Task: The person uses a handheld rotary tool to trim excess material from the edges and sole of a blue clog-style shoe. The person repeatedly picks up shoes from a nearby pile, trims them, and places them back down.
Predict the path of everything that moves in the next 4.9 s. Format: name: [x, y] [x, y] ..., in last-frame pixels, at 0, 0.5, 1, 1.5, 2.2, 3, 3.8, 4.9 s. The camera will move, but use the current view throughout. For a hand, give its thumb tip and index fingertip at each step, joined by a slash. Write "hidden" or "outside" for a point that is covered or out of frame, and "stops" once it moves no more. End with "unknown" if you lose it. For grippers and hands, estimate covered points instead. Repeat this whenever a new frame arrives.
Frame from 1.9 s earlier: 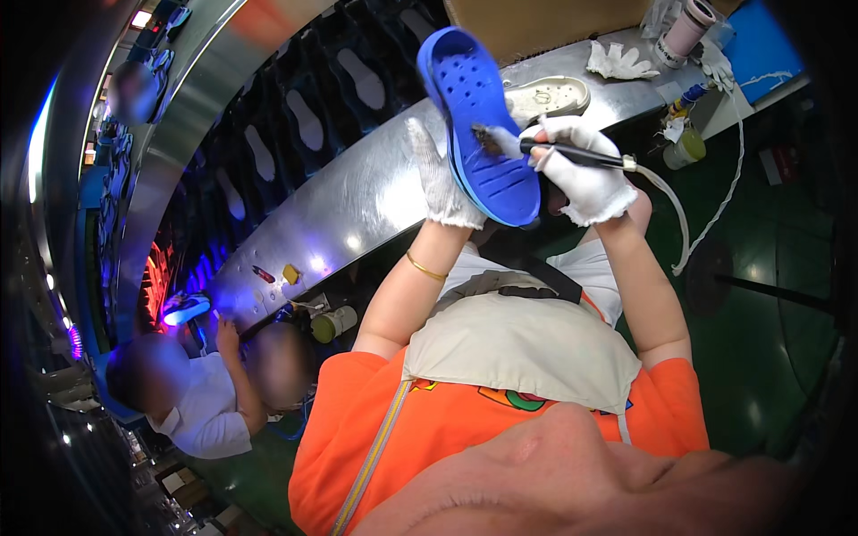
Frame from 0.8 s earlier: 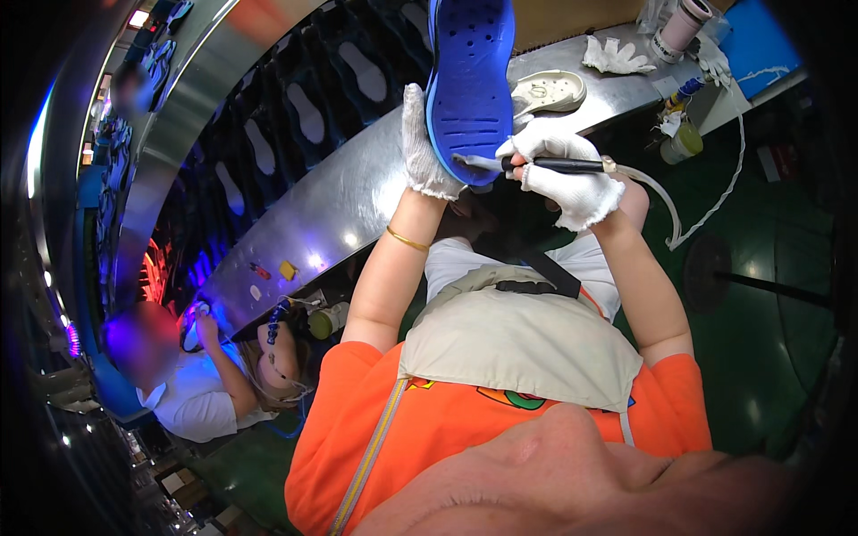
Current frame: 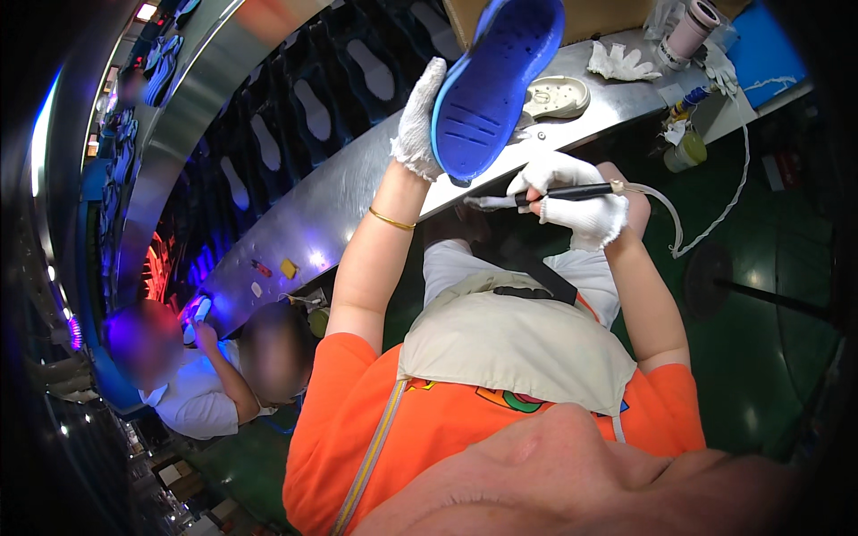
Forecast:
black-handled brush tool with hose: [550, 196] [566, 157] [622, 143] [590, 152] [572, 115] [558, 159] [536, 131] [503, 219]
blue clog sole: [493, 88] [552, 112] [574, 115] [534, 98] [492, 132] [463, 133] [456, 148] [445, 152]
left hand: [432, 61]/[504, 67] [531, 75]/[552, 90] [560, 77]/[580, 98] [472, 96]/[522, 92] [462, 121]/[507, 112] [425, 116]/[484, 106] [435, 129]/[495, 127] [424, 137]/[467, 122]
right hand: [536, 207]/[538, 196] [554, 175]/[551, 165] [607, 155]/[603, 148] [569, 157]/[568, 148] [558, 106]/[559, 99] [548, 163]/[540, 157] [527, 133]/[532, 124] [492, 221]/[483, 212]

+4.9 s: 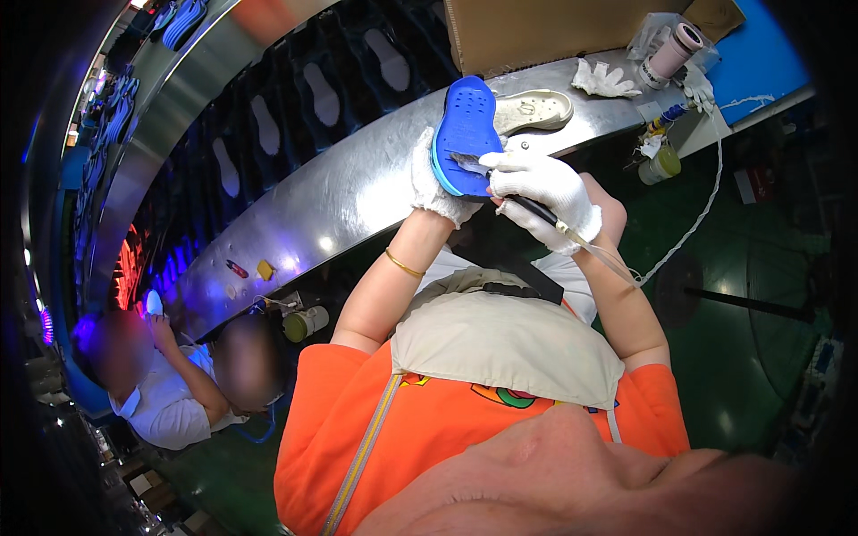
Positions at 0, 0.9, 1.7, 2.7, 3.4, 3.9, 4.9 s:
black-handled brush tool with hose: [520, 200] [519, 206] [529, 201] [562, 137] [574, 141] [542, 145] [525, 222]
blue clog sole: [468, 137] [470, 143] [474, 147] [127, 96] stops
blue clog sole: [185, 21] [185, 21] [185, 21] [200, 6] [336, 92] [488, 186] [479, 197]
left hand: [437, 127]/[480, 116] [442, 131]/[486, 122] [444, 130]/[486, 119] [197, 8]/[183, 20] [328, 103]/[390, 55] [422, 133]/[497, 128] [430, 141]/[495, 143]
right hand: [509, 202]/[503, 191] [509, 211]/[505, 201] [512, 201]/[514, 193] [571, 142]/[573, 131] [571, 142]/[574, 127] [524, 148]/[530, 134] [506, 227]/[510, 216]

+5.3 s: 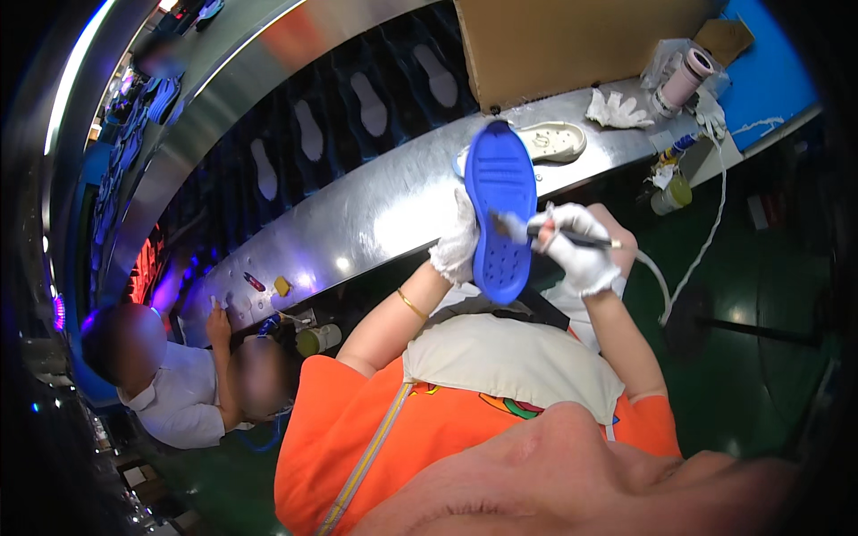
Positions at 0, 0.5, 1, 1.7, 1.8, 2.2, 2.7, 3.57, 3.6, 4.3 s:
black-handled brush tool with hose: [556, 234] [534, 226] [537, 207] [537, 192] [540, 201] [560, 184] [558, 167] [535, 203] [540, 197] [535, 207]
blue clog sole: [500, 210] [454, 147] [466, 123] [489, 147] [488, 148] [471, 131] [487, 180] [471, 160] [472, 162] [472, 129]
left hand: [453, 191]/[514, 201] [394, 148]/[482, 114] [402, 128]/[501, 107] [486, 101]/[513, 125] [484, 104]/[511, 129] [456, 92]/[489, 113] [459, 159]/[501, 153] [422, 138]/[476, 127] [421, 139]/[474, 127] [412, 134]/[480, 118]
right hand: [541, 236]/[545, 229] [512, 223]/[514, 216] [519, 216]/[522, 203] [526, 206]/[524, 199] [527, 213]/[523, 206] [549, 199]/[550, 192] [540, 169]/[544, 159] [515, 206]/[515, 196] [520, 201]/[519, 191] [515, 219]/[517, 211]

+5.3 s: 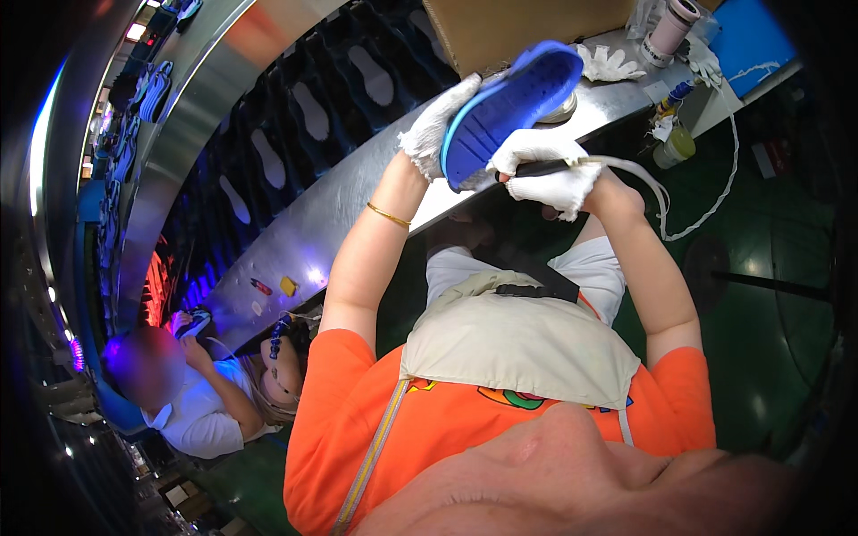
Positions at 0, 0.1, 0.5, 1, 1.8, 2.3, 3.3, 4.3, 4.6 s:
black-handled brush tool with hose: [534, 169] [539, 162] [560, 151] [527, 183] [538, 119] [548, 106] [548, 141] [535, 73] [534, 58]
blue clog sole: [507, 113] [510, 127] [506, 145] [471, 102] [480, 128] [463, 114] hidden [148, 70] [148, 70]
left hand: [471, 79]/[511, 89] [484, 89]/[515, 101] [497, 99]/[521, 117] [417, 97]/[482, 89] [452, 118]/[486, 105] [421, 100]/[480, 95] [171, 34]/[148, 33] outside outside
right hand: [515, 188]/[510, 178] [523, 185]/[517, 178] [550, 177]/[536, 166] [504, 189]/[501, 183] [520, 115]/[520, 109] [527, 108]/[523, 100] [538, 153]/[541, 139] [523, 86]/[532, 67] [521, 67]/[528, 55]

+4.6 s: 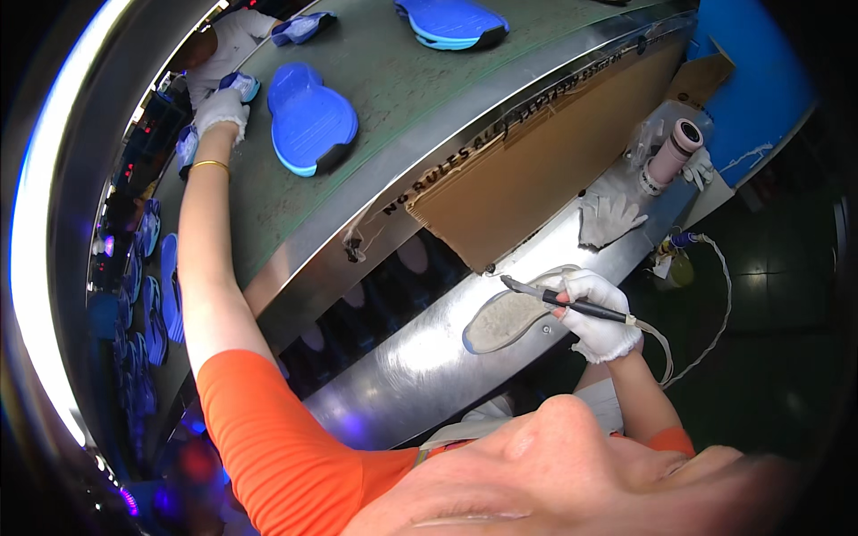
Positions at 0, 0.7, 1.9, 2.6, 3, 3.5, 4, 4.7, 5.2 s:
black-handled brush tool with hose: [568, 301] [572, 363] [547, 400] [540, 433] [539, 442] [562, 434] [548, 452] [546, 423] [543, 425]
blue clog sole: [221, 110] [207, 282] [507, 434] [509, 410] [499, 422] [519, 435] [475, 384] [465, 388] [502, 373]
left hand: [245, 108]/[235, 100] [103, 347]/[107, 324] [441, 425]/[490, 379] [449, 403]/[496, 369] [436, 401]/[498, 377] [472, 432]/[535, 415] [431, 398]/[497, 362] [390, 410]/[496, 363] [466, 359]/[516, 339]
right hand: [556, 309]/[564, 302] [563, 368]/[567, 356] [533, 406]/[534, 393] [522, 436]/[525, 428] [523, 449]/[522, 442] [551, 438]/[553, 432] [530, 458]/[533, 452] [537, 425]/[539, 413] [530, 436]/[529, 433]

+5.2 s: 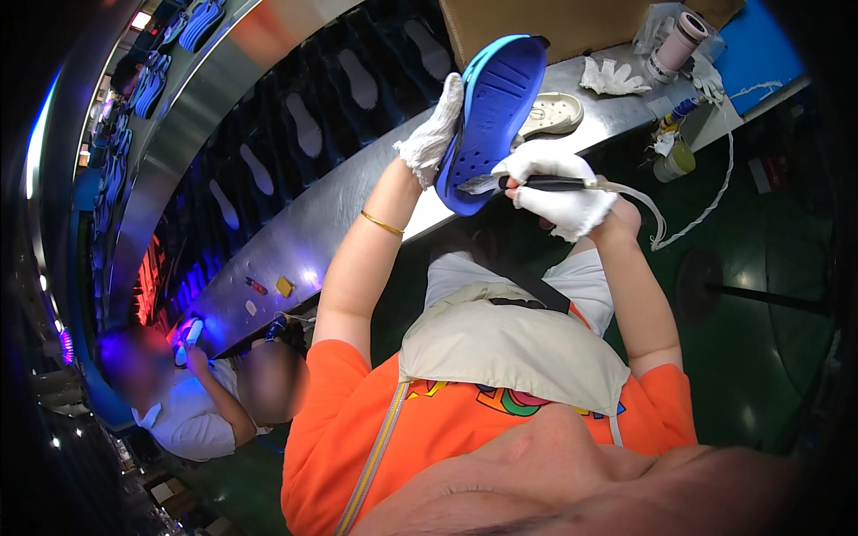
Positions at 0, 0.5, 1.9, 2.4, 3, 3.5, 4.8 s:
black-handled brush tool with hose: [534, 182] [544, 183] [532, 173] [519, 195] [529, 191] [521, 198] [560, 174]
blue clog sole: [491, 123] [484, 136] [473, 162] [446, 149] [448, 112] [441, 103] [503, 153]
left hand: [454, 77]/[508, 102] [472, 80]/[506, 106] [429, 140]/[486, 127] [386, 138]/[452, 110] [395, 140]/[457, 108] [381, 126]/[461, 100] [492, 120]/[512, 132]
right hand: [518, 199]/[517, 190] [527, 199]/[523, 191] [513, 178]/[518, 162] [496, 201]/[496, 190] [511, 195]/[511, 185] [504, 205]/[501, 196] [543, 200]/[534, 189]

